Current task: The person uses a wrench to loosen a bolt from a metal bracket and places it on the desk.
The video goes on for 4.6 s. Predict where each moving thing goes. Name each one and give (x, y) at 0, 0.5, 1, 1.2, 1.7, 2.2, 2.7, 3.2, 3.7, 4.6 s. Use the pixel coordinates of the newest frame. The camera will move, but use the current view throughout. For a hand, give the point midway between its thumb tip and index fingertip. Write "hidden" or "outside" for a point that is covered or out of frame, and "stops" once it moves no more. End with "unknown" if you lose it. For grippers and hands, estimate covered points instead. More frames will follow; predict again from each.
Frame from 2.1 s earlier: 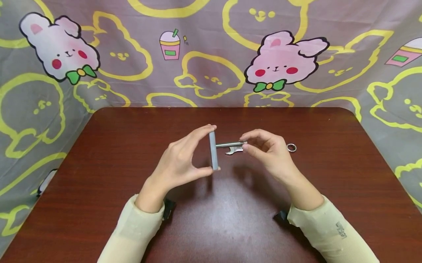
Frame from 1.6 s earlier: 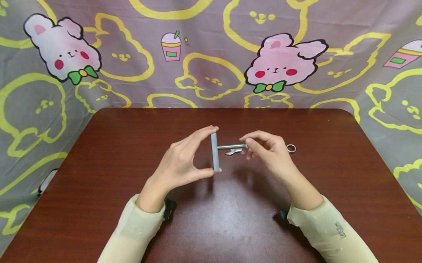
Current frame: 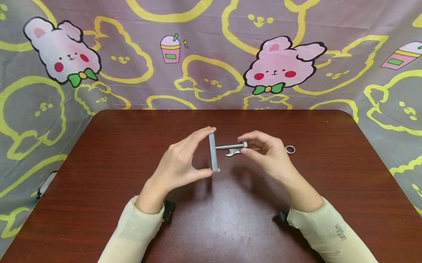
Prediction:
silver hex bolt: (231, 146) (232, 147) (232, 146) (233, 148) (232, 147) (236, 146) (238, 146) (240, 139) (242, 138) hidden
left hand: (213, 151) (214, 151) (213, 151) (214, 152) (214, 151) (215, 151) (211, 155) (209, 154) (204, 152) unknown
right hand: (240, 146) (243, 143) (242, 145) (242, 143) (242, 143) (245, 141) (245, 141) (246, 136) (247, 135) unknown

